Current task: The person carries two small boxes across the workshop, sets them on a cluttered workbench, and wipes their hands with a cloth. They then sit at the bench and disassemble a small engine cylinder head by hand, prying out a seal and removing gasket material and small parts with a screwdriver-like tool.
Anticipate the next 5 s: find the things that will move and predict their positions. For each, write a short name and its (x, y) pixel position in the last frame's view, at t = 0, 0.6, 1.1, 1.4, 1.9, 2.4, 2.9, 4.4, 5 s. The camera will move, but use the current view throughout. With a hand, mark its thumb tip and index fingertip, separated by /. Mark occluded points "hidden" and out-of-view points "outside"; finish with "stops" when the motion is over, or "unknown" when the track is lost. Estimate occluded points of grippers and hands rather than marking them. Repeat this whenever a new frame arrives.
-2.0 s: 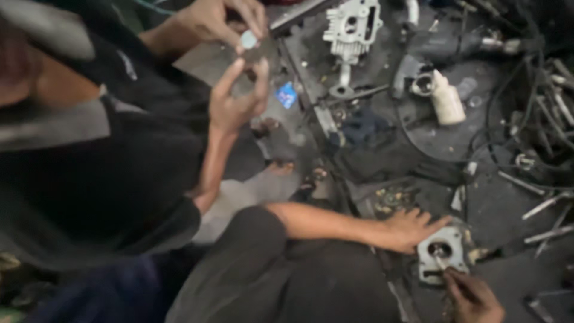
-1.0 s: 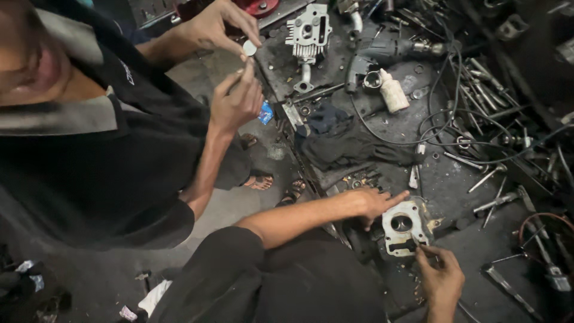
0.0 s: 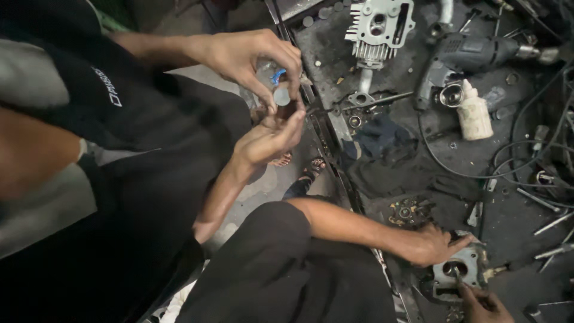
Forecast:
small metal engine cylinder head: (457, 272) (456, 277) (454, 272) (452, 264) (443, 252) (443, 247) (446, 257) (430, 251) (444, 253)
yellow-handled blade tool: (463, 286) (466, 290) (464, 285) (457, 284) (456, 286) (445, 288) (452, 287) (444, 286) (483, 299)
left hand: (435, 259)/(482, 236) (422, 272)/(477, 242) (420, 266)/(474, 235) (410, 260)/(456, 226) (421, 257)/(443, 213) (419, 250)/(445, 206) (400, 253)/(450, 225) (405, 253)/(428, 221) (452, 229)/(483, 252)
right hand: (457, 274)/(462, 283) (467, 274)/(471, 279) (462, 276)/(465, 278) (452, 283)/(460, 280) (452, 289)/(464, 285) (444, 282)/(453, 278) (451, 288)/(459, 281) (436, 284)/(440, 279) (478, 302)/(482, 297)

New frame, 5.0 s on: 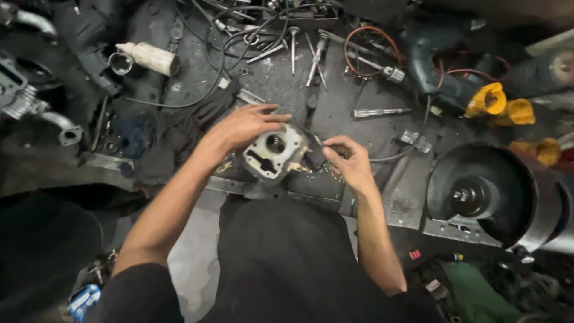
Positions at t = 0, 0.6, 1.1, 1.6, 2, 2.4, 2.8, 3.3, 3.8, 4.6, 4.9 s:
yellow-handled blade tool: (326, 147) (309, 136) (304, 130) (304, 125) (338, 101) (323, 150) (309, 174) (308, 159) (300, 171) stops
left hand: (259, 131)/(287, 122) (293, 184)/(257, 138) (293, 185)/(262, 134) (294, 185)/(262, 135) (268, 194)/(278, 146) (257, 162)/(249, 133) (261, 165)/(269, 153) (268, 164)/(279, 154) (270, 164)/(281, 155) stops
right hand: (325, 152)/(326, 146) (301, 141)/(297, 132) (306, 146)/(298, 143) (301, 139)/(294, 135) (332, 104)/(338, 92) (321, 157)/(321, 144) (304, 176)/(303, 168) (306, 156)/(307, 152) (297, 170)/(297, 167) stops

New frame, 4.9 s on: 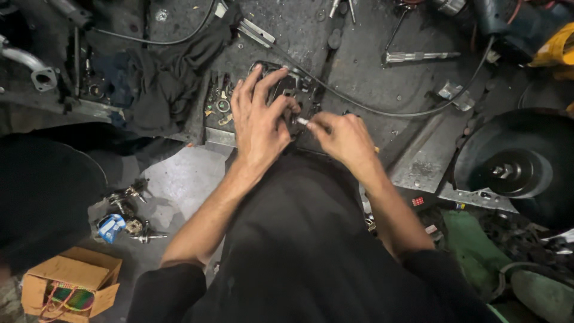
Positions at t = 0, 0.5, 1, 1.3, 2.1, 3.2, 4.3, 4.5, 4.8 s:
small metal engine cylinder head: (285, 105) (287, 105) (284, 103) (288, 104) (288, 102) (290, 104) (295, 106) (298, 104) (294, 106)
yellow-handled blade tool: (314, 127) (316, 129) (319, 127) (316, 121) (323, 122) (324, 121) (320, 119) (317, 120) (315, 117)
left hand: (277, 118)/(291, 109) (278, 118)/(292, 109) (275, 115)/(287, 105) (274, 120)/(289, 85) (279, 119)/(295, 85) (285, 120)/(303, 94) (290, 122)/(308, 99) (289, 123)/(306, 96) (286, 125)/(302, 99)
right hand: (310, 126)/(313, 121) (308, 129)/(313, 125) (314, 127)/(317, 125) (311, 119)/(316, 116) (313, 117)/(318, 113) (315, 118)/(320, 114) (314, 121)/(319, 118) (317, 123)/(318, 115) (316, 116)/(323, 117)

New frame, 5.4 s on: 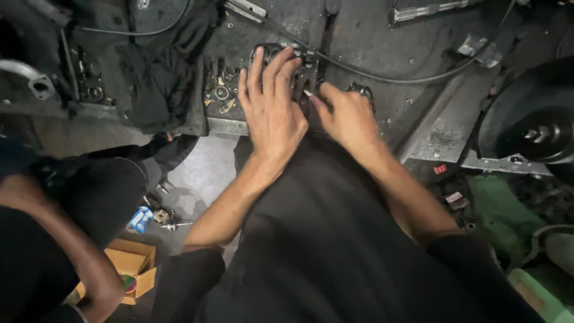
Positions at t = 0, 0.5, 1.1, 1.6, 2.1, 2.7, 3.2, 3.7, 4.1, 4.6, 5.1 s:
small metal engine cylinder head: (292, 83) (298, 85) (304, 86) stops
yellow-handled blade tool: (317, 100) (321, 98) (327, 98) (333, 96) (338, 86) (335, 98) (331, 97) (326, 99) (328, 96) (328, 96) (336, 101)
left hand: (287, 103)/(296, 61) (305, 109)/(312, 71) (311, 109)/(321, 81) (309, 109)/(318, 82) (309, 110)/(321, 82) (310, 109)/(322, 84) (309, 108)/(319, 83) (308, 110)/(318, 84) (309, 110)/(320, 86) (306, 110)/(318, 81) (308, 110)/(321, 85)
right hand: (312, 97)/(320, 96) (322, 99)/(329, 100) (324, 98)/(332, 94) (330, 98)/(336, 94) (339, 84)/(344, 84) (328, 94)/(334, 94) (326, 96)/(331, 94) (323, 101)/(332, 100) (325, 97)/(333, 97) (323, 95)/(334, 91) (323, 95)/(335, 97)

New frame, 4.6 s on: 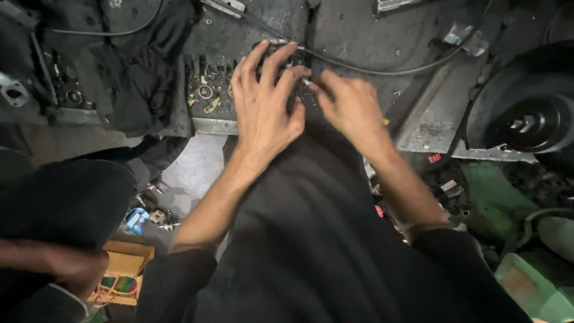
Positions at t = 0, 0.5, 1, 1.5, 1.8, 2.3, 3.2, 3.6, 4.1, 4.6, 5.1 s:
small metal engine cylinder head: (289, 79) (291, 80) (291, 80) (289, 82) (275, 80) (274, 87) (277, 81) (282, 80) (281, 85) stops
yellow-handled blade tool: (317, 87) (325, 93) (321, 92) (324, 95) (349, 87) (330, 102) (354, 81) (361, 95) (359, 94) (360, 84) (355, 90)
left hand: (294, 103)/(304, 73) (296, 102)/(308, 76) (294, 103)/(303, 64) (296, 104)/(304, 68) (283, 102)/(287, 64) (275, 98)/(278, 66) (282, 98)/(288, 67) (287, 99)/(295, 71) (284, 98)/(293, 70) (285, 98)/(291, 72) (279, 98)/(284, 71)
right hand: (311, 86)/(322, 82) (311, 87)/(323, 88) (315, 89)/(327, 87) (314, 90)/(324, 92) (343, 79)/(338, 87) (301, 100)/(306, 93) (313, 92)/(312, 88) (315, 100)/(314, 92) (313, 99)/(316, 95) (312, 92)/(315, 86) (303, 101)/(308, 93)

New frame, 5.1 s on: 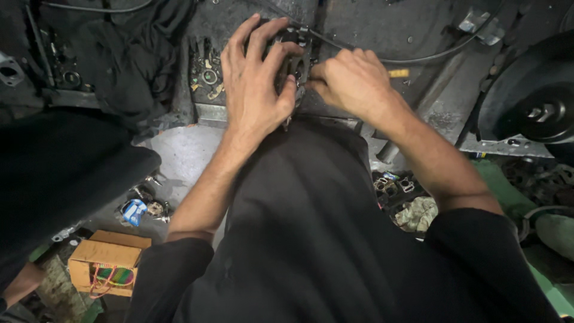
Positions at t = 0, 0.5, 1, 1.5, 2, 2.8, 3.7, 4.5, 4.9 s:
yellow-handled blade tool: (366, 76) (357, 80) (360, 63) (359, 77) (358, 85) (352, 78) (358, 78) (355, 86) (356, 85)
left hand: (288, 82)/(295, 52) (278, 79)/(281, 54) (285, 79)/(288, 54) (284, 80)/(289, 55) (282, 79)/(287, 53) (279, 80)/(282, 54) (280, 81)/(284, 57) stops
right hand: (312, 87)/(317, 79) (308, 87)/(309, 76) (306, 71)/(308, 62) (306, 78)/(311, 69) (306, 86)/(315, 81) (302, 81)/(307, 74) (308, 79)/(309, 75) (302, 94)/(307, 82) (301, 94)/(306, 82)

